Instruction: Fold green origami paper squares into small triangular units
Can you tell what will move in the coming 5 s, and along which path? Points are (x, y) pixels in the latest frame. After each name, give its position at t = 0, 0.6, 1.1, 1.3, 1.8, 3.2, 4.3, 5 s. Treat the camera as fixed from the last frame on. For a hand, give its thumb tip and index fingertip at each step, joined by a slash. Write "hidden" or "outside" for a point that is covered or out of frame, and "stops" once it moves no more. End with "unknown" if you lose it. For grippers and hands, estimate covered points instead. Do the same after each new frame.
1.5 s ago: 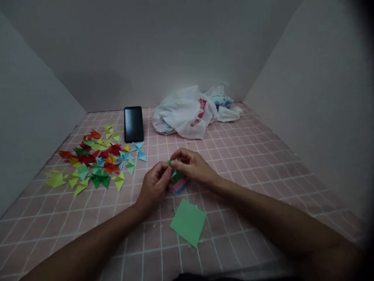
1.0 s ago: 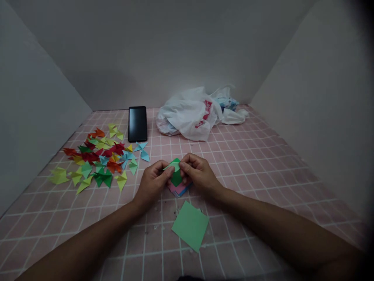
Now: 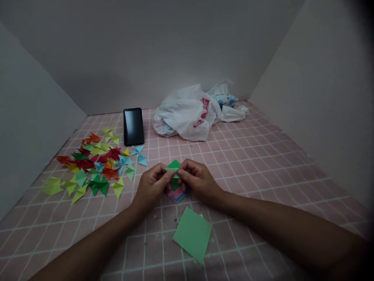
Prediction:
small folded light green origami paper: (174, 171) (175, 174) (174, 170) (173, 167) (173, 155) stops
left hand: (177, 171)/(172, 179) (175, 171)/(170, 178) (180, 171)/(172, 175) (178, 163)/(171, 168) (177, 153)/(171, 161) (176, 156)/(170, 154) stops
right hand: (175, 171)/(181, 176) (174, 173)/(179, 177) (172, 170)/(178, 171) (172, 163)/(178, 165) (174, 153)/(177, 157) stops

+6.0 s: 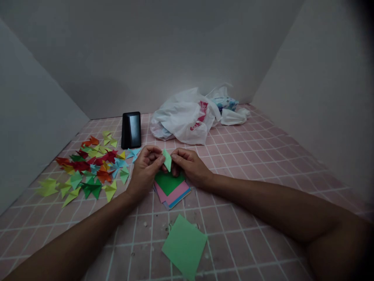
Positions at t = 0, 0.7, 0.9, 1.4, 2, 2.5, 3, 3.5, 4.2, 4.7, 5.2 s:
left hand: (167, 157)/(160, 154) (166, 156)/(165, 157) (164, 150)/(166, 156) (168, 153)/(166, 160) (170, 160)/(173, 161) (168, 162)/(165, 161) (170, 163)/(167, 158) (166, 162)/(165, 160) (170, 159)/(163, 157) (170, 161)/(167, 161) (169, 160)/(166, 160)
right hand: (169, 155)/(172, 163) (168, 162)/(165, 164) (168, 161)/(168, 164) (168, 161)/(169, 165) (172, 160)/(173, 165) (169, 164)/(171, 162) (171, 164)/(172, 162) (173, 162)/(173, 161) (169, 159)/(174, 162) (171, 159)/(174, 162) (171, 162)/(174, 163)

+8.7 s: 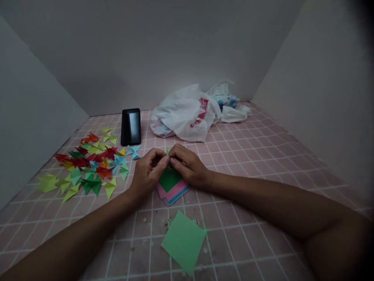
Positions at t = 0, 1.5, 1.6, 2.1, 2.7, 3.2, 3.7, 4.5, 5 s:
small folded light green origami paper: (167, 152) (169, 160) (169, 161) (168, 156) (169, 157) (167, 157) (169, 163) (171, 160) (166, 152)
left hand: (169, 158)/(168, 160) (168, 154)/(167, 158) (168, 155)/(165, 160) (166, 158)/(167, 158) (167, 157)/(166, 156) (168, 155)/(165, 155) (170, 157)/(165, 157) (170, 159)/(168, 154) (167, 155)/(161, 152)
right hand: (170, 160)/(173, 165) (176, 158)/(172, 160) (175, 157)/(172, 160) (172, 158)/(172, 160) (172, 157)/(171, 161) (171, 157)/(169, 157) (167, 155)/(169, 156) (167, 153)/(175, 158) (170, 151)/(172, 152)

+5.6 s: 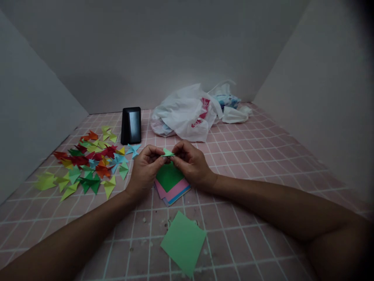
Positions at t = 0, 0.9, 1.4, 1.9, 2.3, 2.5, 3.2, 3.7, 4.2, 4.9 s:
left hand: (169, 157)/(162, 155) (167, 159)/(169, 151) (169, 160)/(168, 152) (170, 159)/(167, 153) (172, 160)/(169, 153) (170, 157)/(169, 153) (169, 158)/(167, 148) (168, 156)/(166, 154) stops

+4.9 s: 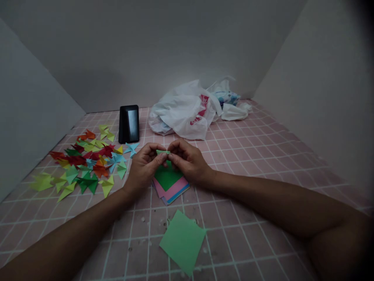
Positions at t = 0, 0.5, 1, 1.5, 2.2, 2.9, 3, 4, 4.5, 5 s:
small folded light green origami paper: (163, 153) (165, 153) (166, 152) (165, 157) (181, 171) (174, 198) (173, 198) (176, 194) (172, 196) (174, 196)
left hand: (169, 154)/(164, 151) (169, 152)/(166, 154) (169, 153)/(166, 159) (167, 150)/(164, 161) (184, 174)/(170, 178) (180, 210)/(172, 204) (179, 210)/(172, 206) (177, 203)/(175, 198) (177, 199)/(170, 195) (177, 201)/(172, 198)
right hand: (167, 156)/(169, 154) (168, 155)/(173, 160) (166, 155)/(173, 158) (166, 155)/(172, 158) (188, 166)/(189, 170) (174, 209)/(181, 200) (173, 208)/(180, 203) (176, 198)/(181, 196) (169, 215)/(176, 197) (174, 202)/(177, 196)

